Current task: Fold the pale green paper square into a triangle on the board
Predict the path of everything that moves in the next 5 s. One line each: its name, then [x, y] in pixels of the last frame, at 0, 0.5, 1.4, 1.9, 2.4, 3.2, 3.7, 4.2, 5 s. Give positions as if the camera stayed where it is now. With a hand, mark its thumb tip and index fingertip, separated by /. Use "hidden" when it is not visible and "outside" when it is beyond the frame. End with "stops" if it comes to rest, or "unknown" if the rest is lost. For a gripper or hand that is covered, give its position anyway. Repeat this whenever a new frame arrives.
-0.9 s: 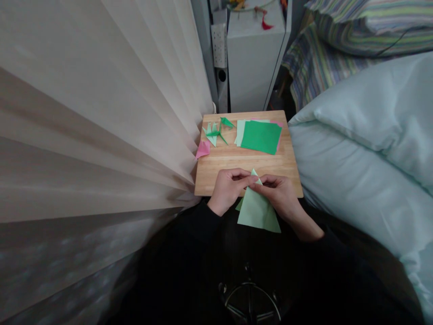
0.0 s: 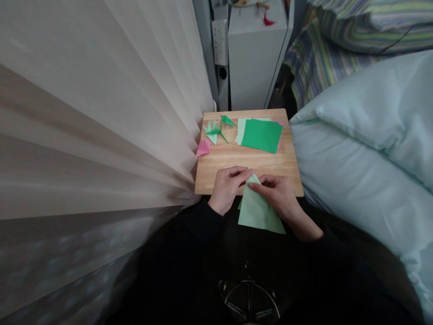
pale green folded paper triangle: [258, 209] [259, 209] [257, 208] [258, 209] [258, 208] [259, 210] [260, 211] [261, 214] [264, 186]
left hand: [258, 172]/[254, 174] [258, 172]/[253, 174] [250, 165]/[250, 170] [256, 171]/[253, 174] [256, 171]/[250, 174] [261, 177]/[255, 177] [253, 171]/[251, 173] [261, 178]/[254, 179] [259, 182]/[256, 174]
right hand: [248, 185]/[253, 190] [247, 186]/[252, 190] [246, 187]/[251, 191] [246, 188]/[251, 190] [247, 186]/[252, 190] [251, 181]/[254, 185] [249, 184]/[253, 188] [251, 182]/[253, 186] [270, 166]/[273, 172]

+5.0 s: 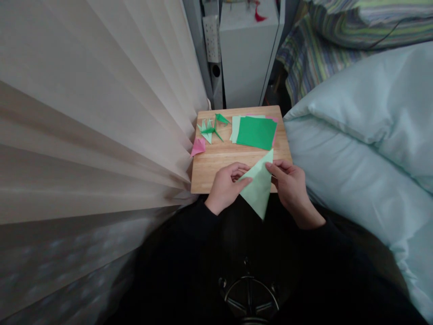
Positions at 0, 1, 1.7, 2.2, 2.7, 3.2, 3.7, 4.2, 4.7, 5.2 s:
pale green folded paper triangle: [258, 183] [251, 172] [251, 172] [250, 172] [254, 179] [254, 178] [252, 175] [260, 185] [253, 199] [255, 202]
left hand: [254, 179]/[250, 172] [244, 165]/[237, 161] [243, 164]/[238, 161] [242, 164]/[237, 160] [250, 168]/[246, 166] [246, 167]/[243, 164] [242, 164]/[238, 161] [257, 181]/[252, 180] [260, 177]/[251, 181] [259, 176]/[252, 181]
right hand: [264, 164]/[267, 169] [247, 177]/[251, 169] [248, 177]/[251, 167] [248, 177]/[251, 167] [261, 165]/[265, 164] [261, 166]/[264, 165] [250, 174]/[251, 171] [257, 167]/[261, 170] [244, 181]/[249, 186] [243, 186]/[247, 187]

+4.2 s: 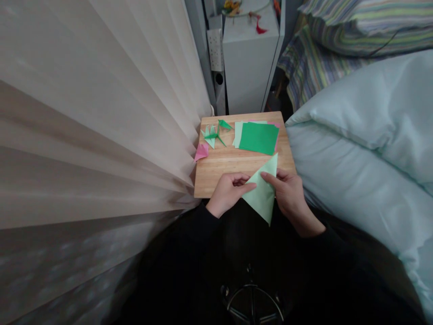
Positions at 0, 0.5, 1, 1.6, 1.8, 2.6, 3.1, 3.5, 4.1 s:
pale green folded paper triangle: [263, 190] [256, 204] [258, 207] [256, 210] [256, 210] [262, 189] [261, 177] [258, 175] [256, 177]
left hand: [259, 186]/[255, 185] [263, 182]/[254, 186] [261, 181]/[254, 186] [260, 177]/[252, 184] [259, 177]/[251, 183] [256, 179]/[252, 172] [252, 174]/[246, 170] [247, 169]/[240, 167] [246, 170]/[238, 166]
right hand: [260, 172]/[264, 175] [247, 186]/[252, 191] [246, 190]/[250, 192] [243, 196]/[246, 196] [243, 197]/[246, 196] [256, 176]/[260, 179] [253, 179]/[254, 176] stops

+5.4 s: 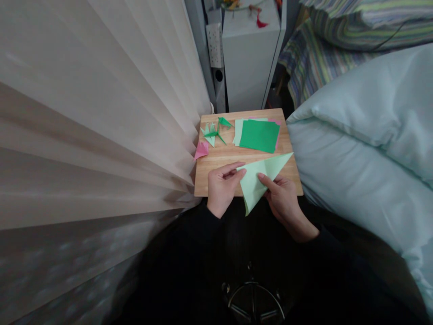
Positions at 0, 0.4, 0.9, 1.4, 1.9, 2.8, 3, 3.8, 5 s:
pale green folded paper triangle: [258, 178] [259, 177] [248, 199] [248, 204] [248, 203] [253, 191] [250, 203] [246, 174] [250, 179]
left hand: [247, 170]/[246, 164] [248, 170]/[246, 166] [258, 178]/[247, 187] [252, 170]/[246, 179] [253, 171]/[247, 179] [238, 170]/[236, 162] [253, 198]/[259, 193] [252, 168]/[243, 162] [254, 170]/[245, 164]
right hand: [257, 174]/[257, 174] [266, 169]/[264, 176] [246, 185]/[249, 195] [245, 191]/[250, 200] [245, 189]/[249, 196] [257, 187]/[260, 192] [253, 194]/[254, 197] [256, 174]/[263, 171] [262, 167]/[264, 173]

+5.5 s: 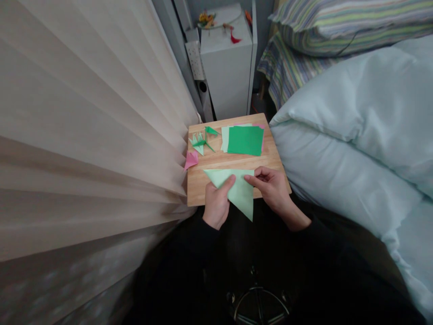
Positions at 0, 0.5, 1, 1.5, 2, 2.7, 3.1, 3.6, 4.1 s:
pale green folded paper triangle: [237, 186] [237, 185] [247, 173] [239, 185] [236, 185] [234, 181] stops
left hand: [237, 175]/[232, 172] [219, 167]/[218, 170] [200, 161]/[206, 165] [239, 181]/[240, 177] [232, 175]/[224, 166] [230, 174]/[226, 169] [229, 172]/[226, 167] [230, 173]/[225, 170] [226, 170]/[224, 170]
right hand: [243, 177]/[253, 181] [244, 175]/[255, 181] [250, 173]/[256, 183] [241, 182]/[244, 176] [245, 176]/[249, 178] [238, 184]/[240, 181] [237, 184]/[241, 186] [235, 185]/[241, 191] [236, 186]/[240, 192]

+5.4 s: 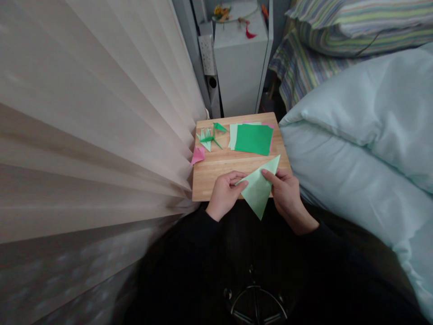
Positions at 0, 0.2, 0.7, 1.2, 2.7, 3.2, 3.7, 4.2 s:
pale green folded paper triangle: [259, 186] [257, 192] [258, 191] [260, 194] [255, 211] [253, 203] stops
left hand: [252, 183]/[249, 180] [252, 181]/[252, 173] [250, 178]/[251, 171] [254, 182]/[255, 178] [248, 175]/[251, 180] [248, 174]/[252, 180] [235, 170]/[239, 173] [251, 177]/[247, 180]
right hand: [260, 170]/[262, 172] [257, 173]/[258, 175] [258, 173]/[257, 176] [255, 174]/[259, 178] [241, 194]/[249, 197] [246, 180]/[248, 186] [244, 184]/[246, 192] [246, 181]/[247, 184]

